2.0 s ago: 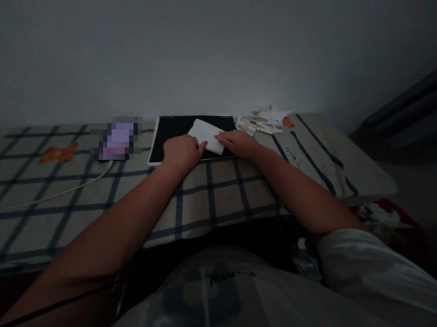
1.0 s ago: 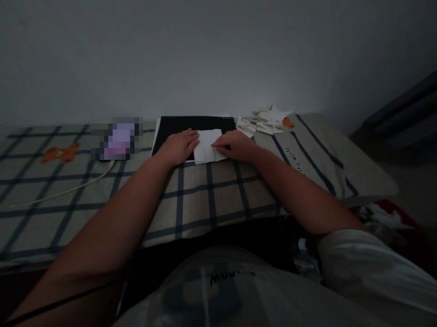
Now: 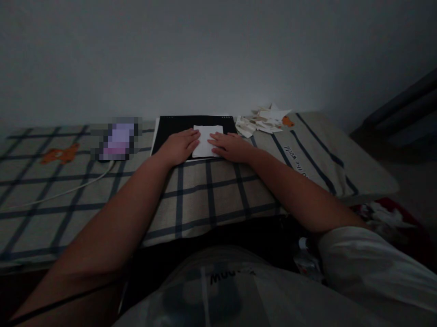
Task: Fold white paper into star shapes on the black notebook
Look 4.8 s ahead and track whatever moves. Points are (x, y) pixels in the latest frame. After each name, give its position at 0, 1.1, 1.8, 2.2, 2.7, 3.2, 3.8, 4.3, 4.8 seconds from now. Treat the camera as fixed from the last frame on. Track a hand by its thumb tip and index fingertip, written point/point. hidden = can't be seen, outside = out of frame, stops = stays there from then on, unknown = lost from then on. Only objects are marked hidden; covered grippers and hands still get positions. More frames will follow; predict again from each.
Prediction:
right hand: (213, 150)/(206, 143) (213, 150)/(205, 142) (213, 150)/(205, 142) (213, 148)/(206, 138) (209, 146)/(204, 140) (209, 147)/(200, 137) (206, 149)/(201, 149) (201, 154)/(200, 144) (200, 154)/(200, 144)

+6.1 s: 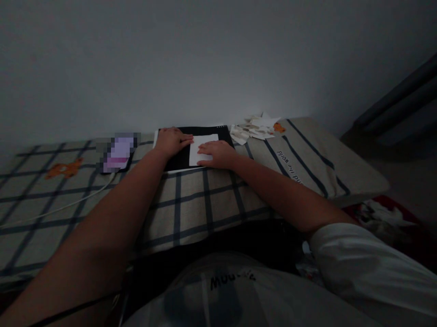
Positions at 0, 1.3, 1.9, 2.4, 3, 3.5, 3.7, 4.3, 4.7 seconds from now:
left hand: (191, 140)/(192, 137) (194, 159)/(194, 137) (192, 137)/(194, 139) (194, 151)/(194, 139) (199, 154)/(193, 136) (201, 161)/(202, 145) (199, 162)/(198, 141) (200, 165)/(194, 129) (187, 153)/(184, 120)
right hand: (198, 164)/(197, 153) (199, 164)/(197, 153) (199, 164)/(197, 152) (199, 164)/(197, 153) (199, 163)/(197, 152) (202, 159)/(196, 150) (207, 157)/(200, 146) stops

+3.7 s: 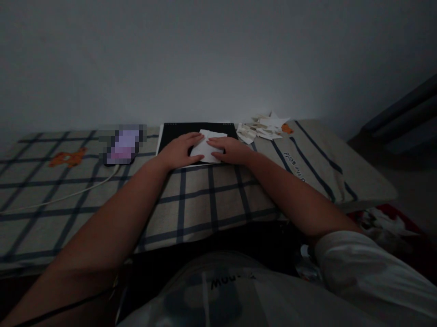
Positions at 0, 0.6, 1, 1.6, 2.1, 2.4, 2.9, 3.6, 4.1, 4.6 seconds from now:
white paper sheet: (208, 146) (207, 147) (206, 147) (203, 147) (203, 145) (202, 143) (204, 133) stops
left hand: (203, 158)/(204, 137) (204, 162)/(200, 125) (192, 149)/(190, 115) (191, 144)/(194, 141) (190, 143)/(190, 128) (185, 138)/(186, 126) (184, 142)/(184, 122) (188, 144)/(186, 121) (191, 136)/(189, 139) (190, 130)/(192, 133)
right hand: (212, 154)/(205, 142) (213, 156)/(207, 152) (213, 156)/(207, 153) (218, 159)/(206, 158) (218, 157)/(206, 158) (217, 156)/(206, 158) (223, 136)/(216, 134) (222, 135)/(218, 131) (223, 135)/(224, 124) (217, 136)/(224, 136)

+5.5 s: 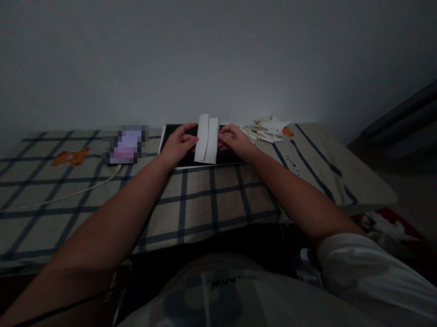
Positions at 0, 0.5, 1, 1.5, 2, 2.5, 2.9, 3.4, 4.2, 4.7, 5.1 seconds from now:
left hand: (199, 141)/(197, 126) (203, 144)/(203, 134) (203, 145)/(203, 139) (208, 143)/(205, 141) (206, 144)/(201, 146) (204, 139)/(200, 141) (206, 145)/(203, 140) (205, 144)/(202, 138) (203, 137)/(203, 136) (204, 140)/(208, 140) (208, 144)/(209, 141)
right hand: (214, 135)/(221, 135) (217, 140)/(218, 134) (217, 144)/(211, 136) (215, 138)/(216, 137) (213, 145)/(215, 144) (213, 147)/(208, 136) (215, 144)/(216, 138) (212, 153)/(206, 138) (214, 146)/(213, 149) (218, 138)/(217, 139) (219, 133)/(220, 135)

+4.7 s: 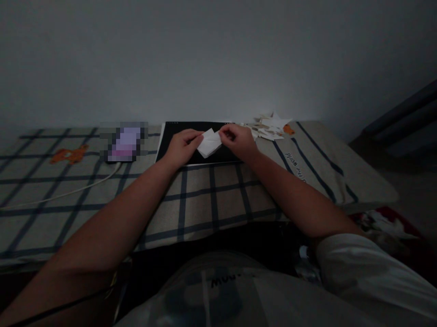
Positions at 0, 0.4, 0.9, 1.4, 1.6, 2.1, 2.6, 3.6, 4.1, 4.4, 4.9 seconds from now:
left hand: (204, 137)/(207, 137) (208, 142)/(209, 139) (204, 137)/(205, 138) (204, 140)/(208, 137) (205, 142)/(209, 137) (206, 145)/(211, 140) stops
right hand: (218, 136)/(217, 137) (219, 130)/(220, 133) (212, 145)/(211, 138) (218, 138)/(219, 141) (218, 137)/(218, 139) (217, 136)/(221, 140) (217, 139)/(216, 137) (215, 140)/(216, 140) unknown

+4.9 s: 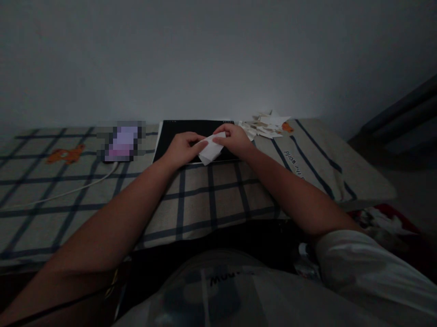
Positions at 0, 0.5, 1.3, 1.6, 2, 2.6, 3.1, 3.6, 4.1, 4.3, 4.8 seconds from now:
white paper sheet: (211, 148) (209, 149) (208, 150) (208, 147) (204, 132) (209, 134) (214, 140) (214, 142) (215, 142) (216, 143) (213, 141)
left hand: (208, 143)/(208, 144) (207, 143)/(205, 144) (205, 144)/(204, 143) (202, 142)/(202, 142) (197, 129)/(196, 132) (198, 136)/(199, 142) (205, 151)/(210, 150) (204, 152)/(209, 150) (209, 166)/(213, 155) (212, 169)/(214, 153) (214, 173)/(217, 154)
right hand: (213, 141)/(213, 136) (212, 141)/(211, 137) (213, 144)/(204, 134) (212, 139)/(204, 126) (207, 130)/(211, 120) (216, 131)/(216, 133) (219, 135)/(216, 137) (222, 141)/(220, 141) (224, 140)/(221, 139) (223, 146)/(218, 137) (220, 144)/(218, 145)

